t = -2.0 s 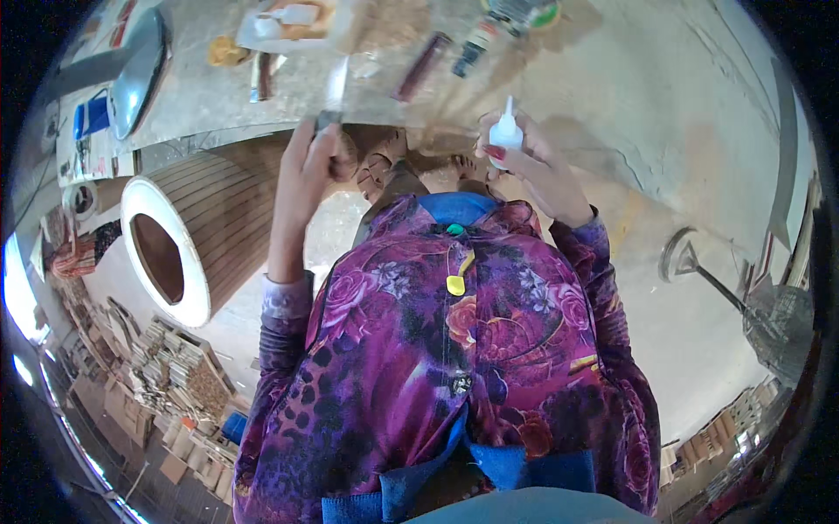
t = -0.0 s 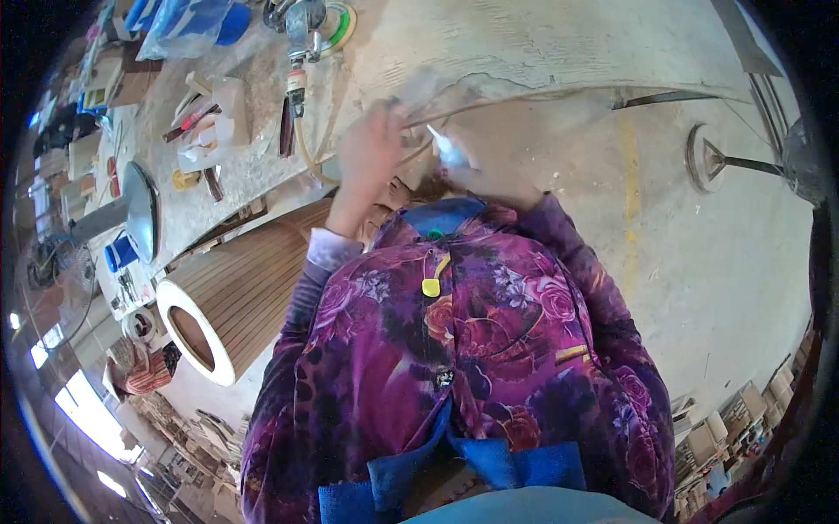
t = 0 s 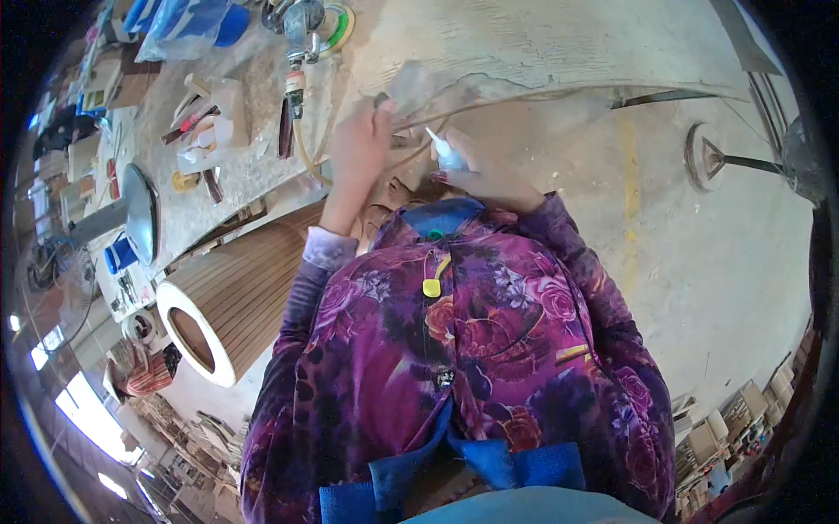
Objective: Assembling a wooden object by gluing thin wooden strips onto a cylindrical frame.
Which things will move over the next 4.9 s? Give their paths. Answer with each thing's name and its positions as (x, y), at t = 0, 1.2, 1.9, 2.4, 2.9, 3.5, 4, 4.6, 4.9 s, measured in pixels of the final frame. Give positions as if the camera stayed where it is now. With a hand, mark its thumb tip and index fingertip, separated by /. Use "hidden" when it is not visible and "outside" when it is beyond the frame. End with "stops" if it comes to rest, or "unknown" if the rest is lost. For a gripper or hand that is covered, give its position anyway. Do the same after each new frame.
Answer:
small white glue bottle: (448, 155) (463, 135) (461, 139) (451, 128) (462, 137) (533, 132) (386, 125) (296, 149) (270, 146)
flat steel knife with dark handle: (396, 94) (438, 130) (435, 132) (423, 120) (408, 134) (280, 158) (128, 196) (132, 188) (132, 188)
left hand: (391, 102)/(379, 117) (431, 146)/(422, 138) (415, 149)/(413, 142) (403, 141)/(402, 127) (395, 147)/(386, 138) (271, 183)/(261, 179) (117, 212)/(110, 206) (117, 208)/(120, 205) (122, 203)/(124, 200)
right hand: (446, 166)/(437, 144) (468, 144)/(466, 122) (462, 152)/(466, 129) (458, 142)/(457, 119) (460, 152)/(461, 132) (508, 141)/(532, 121) (371, 147)/(383, 106) (286, 167)/(297, 131) (264, 163)/(271, 129)

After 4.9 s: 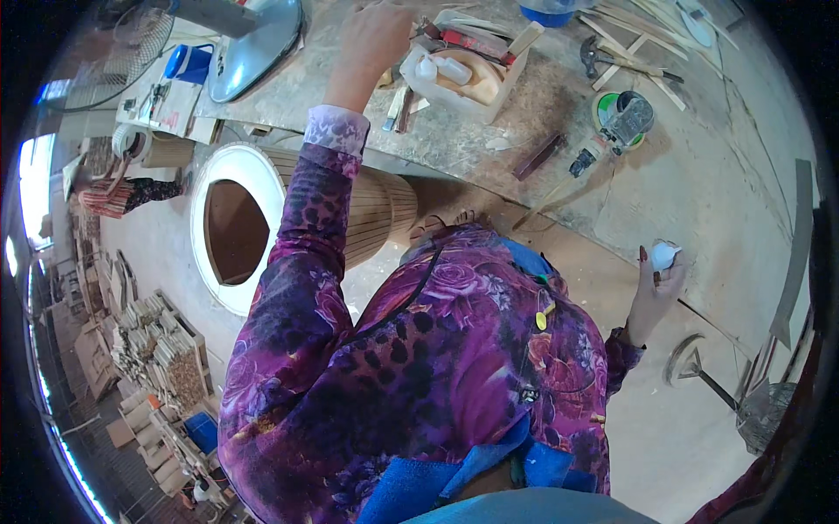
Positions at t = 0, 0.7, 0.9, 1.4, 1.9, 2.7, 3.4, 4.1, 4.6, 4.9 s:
small white glue bottle: (663, 255) (661, 251) (656, 241) (595, 205) (555, 185) (559, 187) (528, 205) (477, 289) (487, 288) (509, 231)
thin translucent glue nozzle tip: hidden hidden hidden hidden (540, 123) (543, 139) (484, 170) (454, 295) (473, 245) (484, 216)
left hand: (400, 26)/(402, 26) (404, 29)/(400, 28) (417, 33)/(416, 29) (508, 150)/(501, 140) (522, 139)/(524, 142) (550, 163)/(546, 163) (485, 196)/(465, 179) (456, 308)/(450, 318) (455, 307)/(449, 304) (473, 212)/(472, 197)
right hand: (645, 253)/(668, 244) (644, 248)/(665, 240) (639, 240)/(660, 232) (583, 213)/(599, 192) (546, 201)/(555, 172) (553, 198)/(562, 174) (526, 214)/(525, 190) (486, 292)/(465, 281) (488, 295)/(475, 281) (509, 243)/(506, 220)

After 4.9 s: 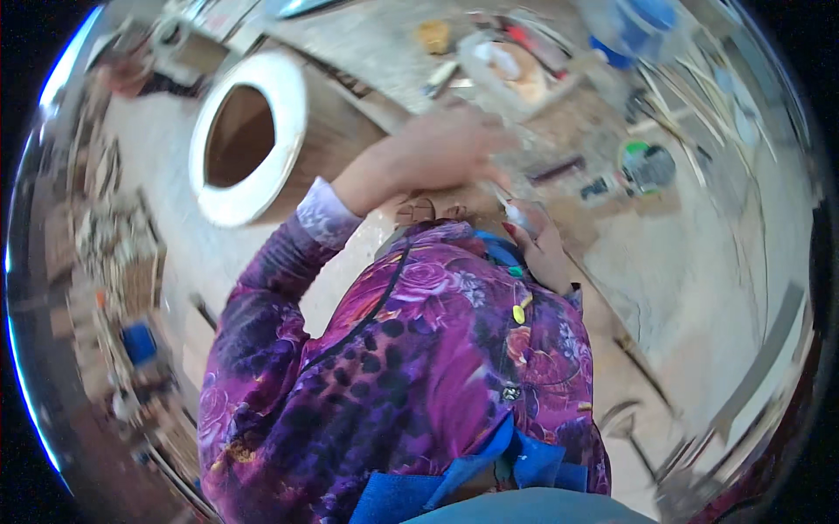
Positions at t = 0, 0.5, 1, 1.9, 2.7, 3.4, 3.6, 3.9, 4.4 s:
small white glue bottle: (519, 217) (588, 263) (578, 278) (582, 292) (588, 309) (574, 230) (567, 202) (559, 179) (580, 135)
flat steel knife with dark handle: hidden (528, 10) (557, 52) (580, 244) (510, 50) (510, 12) stops
thin translucent glue nozzle tip: (499, 194) (604, 232) (590, 248) (585, 269) (596, 286) (589, 203) (581, 173) (574, 151) (610, 118)
left hand: (501, 175)/(503, 162) outside (554, 55)/(551, 43) (564, 260)/(568, 255) (521, 65)/(509, 46) (494, 1)/outside outside outside (546, 80)/(550, 62)
right hand: (515, 228)/(519, 206) (581, 259)/(586, 252) (572, 278)/(578, 272) (576, 296)/(583, 283) (580, 313)/(588, 300) (565, 232)/(578, 222) (555, 204)/(570, 193) (547, 180)/(563, 172) (575, 142)/(585, 125)

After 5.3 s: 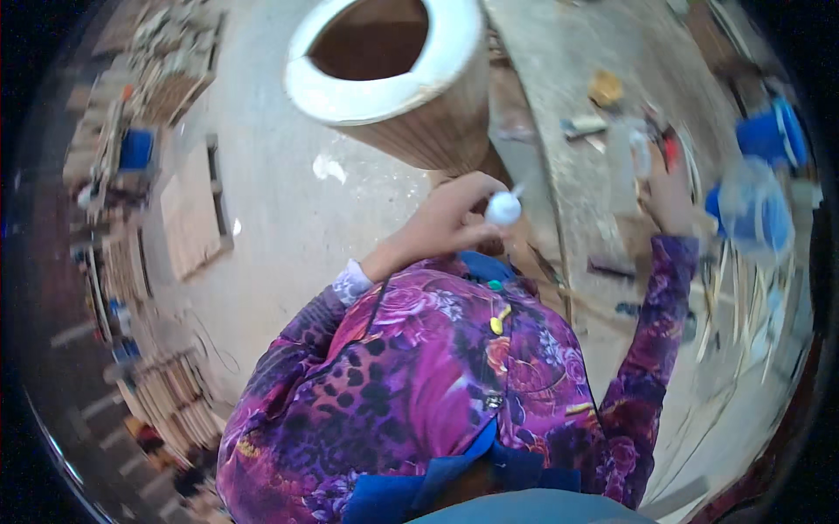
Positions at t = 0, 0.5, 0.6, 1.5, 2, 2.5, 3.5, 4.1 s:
small white glue bottle: (503, 208) (422, 167) (407, 164) (464, 161) (604, 182) stops
thin translucent glue nozzle tip: (518, 189) (425, 135) (408, 120) (471, 119) (624, 180) stops
yellow cup of wood putty: (604, 89) (604, 89) (604, 89) (604, 89) (604, 89) (596, 76) (510, 125) (440, 169)
narrow putty spatula: (585, 124) (585, 124) (585, 124) (585, 124) (585, 124) (511, 123) (331, 150) (362, 157)
left hand: (505, 235)/(502, 195) (347, 166)/(355, 132) (303, 172)/(324, 139) (434, 157)/(454, 137) (614, 160)/(621, 144) (555, 125)/(550, 118) (256, 157)/(273, 151) (295, 175)/(313, 163)
right hand: (641, 173)/(651, 138) (624, 180)/(623, 176) (622, 178)/(621, 175) (624, 186)/(629, 179) (637, 283)/(639, 283) (571, 76)/(599, 61) (374, 115)/(408, 89) (359, 187)/(372, 142)

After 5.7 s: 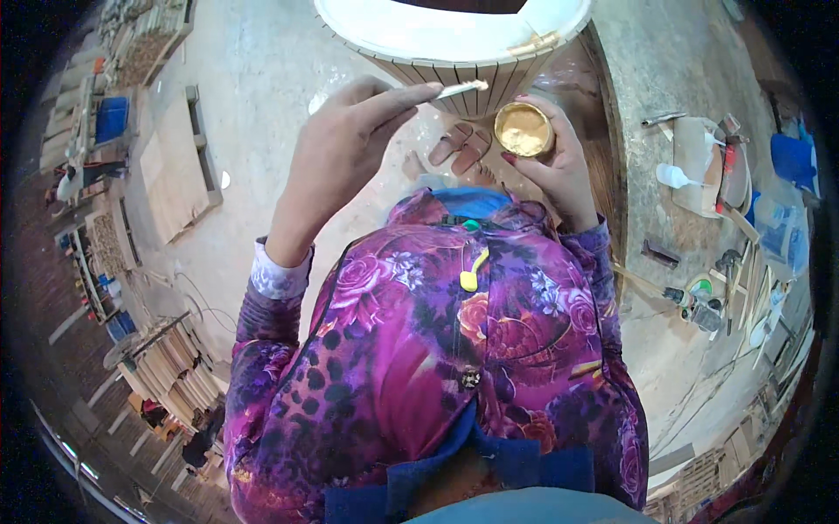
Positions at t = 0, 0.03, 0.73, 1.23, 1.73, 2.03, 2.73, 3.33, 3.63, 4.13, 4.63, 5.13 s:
yellow cup of wood putty: (523, 130) (523, 129) (527, 102) (527, 103) (531, 106) (536, 107) (547, 113) (543, 113) (542, 117) (539, 117) (535, 119) (520, 123)
narrow putty spatula: (454, 90) (449, 86) (482, 56) (491, 75) (488, 63) (499, 82) (499, 85) (473, 63) (464, 58) (491, 87) (454, 88) (437, 70)
left hand: (409, 119)/(431, 94) (402, 114)/(427, 87) (417, 84)/(465, 56) (431, 96)/(467, 72) (425, 83)/(465, 59) (427, 101)/(474, 79) (438, 102)/(475, 81) (405, 88)/(451, 66) (408, 89)/(448, 65) (432, 103)/(471, 84) (389, 105)/(434, 82) (389, 94)/(422, 69)
right hand: (518, 158)/(518, 101) (519, 157)/(519, 101) (518, 128)/(524, 76) (518, 130)/(525, 77) (522, 131)/(529, 78) (527, 134)/(535, 80) (537, 139)/(546, 88) (535, 137)/(542, 85) (533, 144)/(540, 92) (530, 144)/(537, 93) (525, 145)/(530, 93) (504, 151)/(511, 96)

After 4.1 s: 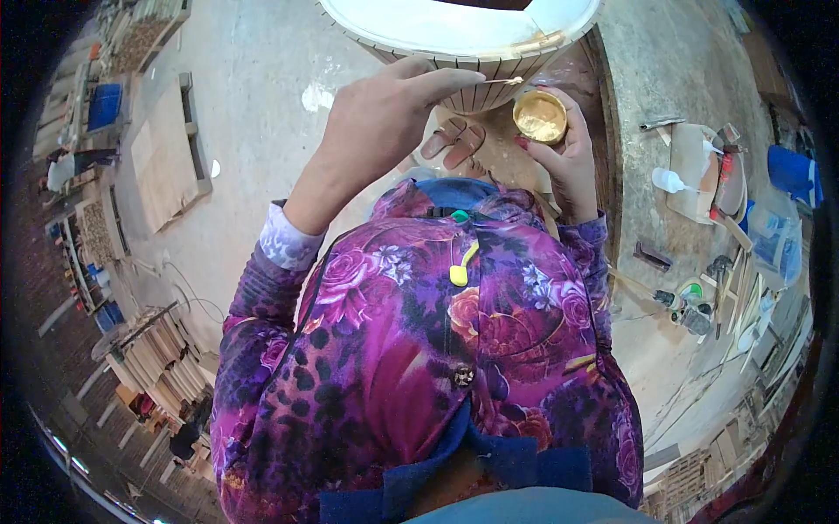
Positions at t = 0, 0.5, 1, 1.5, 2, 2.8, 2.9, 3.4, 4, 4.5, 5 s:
yellow cup of wood putty: (540, 117) (536, 118) (520, 121) (454, 92) (443, 90) (442, 90) (443, 94) (442, 92) (440, 91) (409, 81) (407, 81)
narrow putty spatula: (496, 81) (458, 80) (442, 60) (417, 46) (405, 59) (405, 40) (409, 52) (383, 54) (377, 48) (337, 54) (321, 34)
left hand: (433, 95)/(475, 78) (388, 95)/(436, 74) (389, 84)/(425, 60) (357, 66)/(401, 43) (336, 69)/(384, 52) (340, 62)/(386, 37) (346, 71)/(390, 50) (329, 75)/(361, 53) (319, 68)/(359, 51) (287, 71)/(319, 51) (273, 55)/(302, 38)
right hand: (530, 143)/(539, 92) (525, 144)/(532, 91) (504, 148)/(513, 93) (432, 116)/(452, 72) (417, 113)/(444, 71) (418, 112)/(444, 69) (419, 115)/(445, 73) (415, 115)/(442, 74) (415, 113)/(441, 73) (382, 105)/(410, 62) (378, 102)/(412, 63)

